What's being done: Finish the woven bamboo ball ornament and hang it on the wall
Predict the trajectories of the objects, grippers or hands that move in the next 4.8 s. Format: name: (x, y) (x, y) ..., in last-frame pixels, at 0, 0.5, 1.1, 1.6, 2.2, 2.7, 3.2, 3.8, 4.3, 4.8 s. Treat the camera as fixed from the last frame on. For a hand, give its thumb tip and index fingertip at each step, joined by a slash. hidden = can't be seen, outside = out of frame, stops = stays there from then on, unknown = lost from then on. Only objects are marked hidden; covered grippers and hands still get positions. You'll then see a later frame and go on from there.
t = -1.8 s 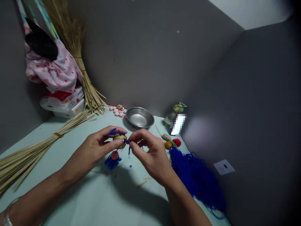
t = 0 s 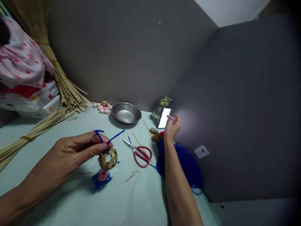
woven bamboo ball with blue yarn loop: (108, 158) (108, 155) (108, 154) (105, 152) (102, 148) (105, 161) (105, 162) (69, 166) (90, 158) (108, 142)
blue tassel with pink bead: (102, 179) (102, 174) (105, 172) (101, 167) (97, 163) (98, 184) (97, 180) (56, 183) (80, 188) (97, 178)
left hand: (107, 144)/(108, 149) (104, 143)/(105, 143) (102, 143)/(106, 143) (110, 141)/(111, 144) (102, 136)/(106, 134) (100, 138)/(107, 132) (105, 144)/(107, 145) (82, 128)/(78, 130) (87, 106)/(81, 108) (89, 90)/(76, 94)
right hand: (171, 119)/(172, 113) (162, 124)/(165, 122) (163, 118)/(163, 116) (112, 137)/(113, 133) (114, 133)/(115, 136) (100, 143)/(106, 142) (98, 146)/(103, 150) (74, 182)/(75, 156) (88, 171)/(86, 144) (103, 153)/(105, 128)

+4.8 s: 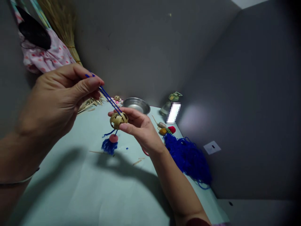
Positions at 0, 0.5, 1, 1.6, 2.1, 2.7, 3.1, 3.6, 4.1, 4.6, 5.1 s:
woven bamboo ball with blue yarn loop: (119, 121) (117, 124) (120, 126) (118, 129) (115, 120) (126, 110) (127, 115) (135, 127) (136, 123) (131, 125) (125, 123)
blue tassel with pink bead: (111, 144) (110, 148) (115, 144) (127, 136) (108, 152) (121, 135) (121, 135) (129, 148) (134, 141) (135, 138) (120, 139)
left hand: (106, 77)/(97, 81) (116, 83)/(112, 86) (127, 88)/(129, 89) (124, 84)/(127, 89) (124, 73)/(129, 75) (139, 69)/(143, 73) (142, 80)/(142, 81) (135, 99)/(135, 100) (130, 109)/(128, 117) (119, 105)/(120, 113) (124, 119)/(128, 117)
right hand: (115, 126)/(117, 111) (107, 137)/(111, 107) (109, 135)/(111, 117) (109, 135)/(107, 126) (122, 122)/(115, 106) (156, 98)/(148, 97) (153, 101)/(152, 102) (133, 114)/(133, 117) (129, 114)/(133, 117) (124, 116)/(129, 116) (124, 113)/(126, 114)

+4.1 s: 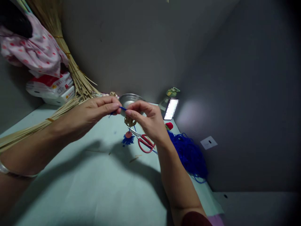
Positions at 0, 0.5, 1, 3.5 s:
woven bamboo ball with blue yarn loop: (130, 120) (126, 121) (119, 120) hidden
blue tassel with pink bead: (128, 138) (130, 136) (114, 136) hidden
left hand: (123, 104)/(122, 113) (112, 101)/(113, 109) (118, 115)/(122, 114) unknown
right hand: (122, 110)/(127, 113) (117, 112)/(123, 113) (117, 109)/(120, 110) (146, 97)/(146, 98)

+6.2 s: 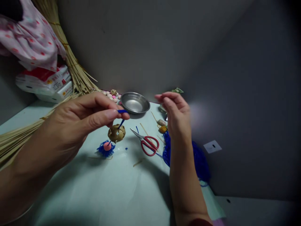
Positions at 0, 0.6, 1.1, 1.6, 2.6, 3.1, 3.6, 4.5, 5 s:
woven bamboo ball with blue yarn loop: (117, 133) (131, 130) (131, 133) (131, 133) (125, 133) (117, 141) (123, 136) (121, 128) (122, 121)
blue tassel with pink bead: (106, 149) (128, 149) (122, 157) (116, 150) (122, 155) (103, 150) (87, 146) stops
left hand: (120, 111)/(123, 112) (125, 120)/(130, 119) (123, 127)/(129, 130) (122, 118)/(128, 122) (122, 114)/(128, 117) (119, 117)/(120, 121) (115, 112)/(115, 109) (101, 109)/(101, 106) (77, 148)/(65, 155)
right hand: (164, 97)/(163, 97) (123, 117)/(124, 120) (124, 117)/(124, 123) (122, 123)/(125, 127) (126, 118)/(123, 122) (123, 119)/(120, 125) (116, 124)/(116, 126) (120, 117)/(120, 118) (127, 112)/(129, 114)

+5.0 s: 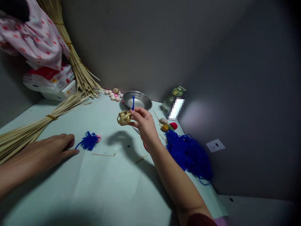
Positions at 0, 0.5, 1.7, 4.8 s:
woven bamboo ball with blue yarn loop: (125, 118) (134, 114) (125, 119) (102, 124)
blue tassel with pink bead: (90, 141) (96, 148) (104, 144) (108, 151)
left hand: (81, 144)/(70, 151) (89, 125)/(86, 134) (117, 127)/(115, 129) (109, 135)/(100, 121)
right hand: (129, 110)/(132, 112) (138, 105)/(139, 106) (124, 117)/(122, 114) (176, 115)/(179, 108)

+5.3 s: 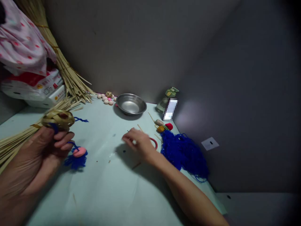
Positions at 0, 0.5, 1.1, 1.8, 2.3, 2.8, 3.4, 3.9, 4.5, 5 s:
woven bamboo ball with blue yarn loop: (78, 127) (62, 122) (101, 137) (107, 140) (96, 135) (88, 135) (111, 143) (103, 146) (101, 144) (100, 147)
blue tassel with pink bead: (88, 159) (80, 155) (97, 168) (98, 170) (96, 167) (93, 172) (101, 172) (100, 171) (101, 161) (85, 169)
right hand: (122, 138)/(122, 143) (131, 146)/(129, 150) (146, 160)/(145, 165) (142, 161)/(138, 165) (141, 161)/(136, 165) (127, 160)/(126, 159) (104, 162)/(107, 157) (108, 158)/(109, 160) (97, 139)/(100, 142) (87, 136)/(97, 138)

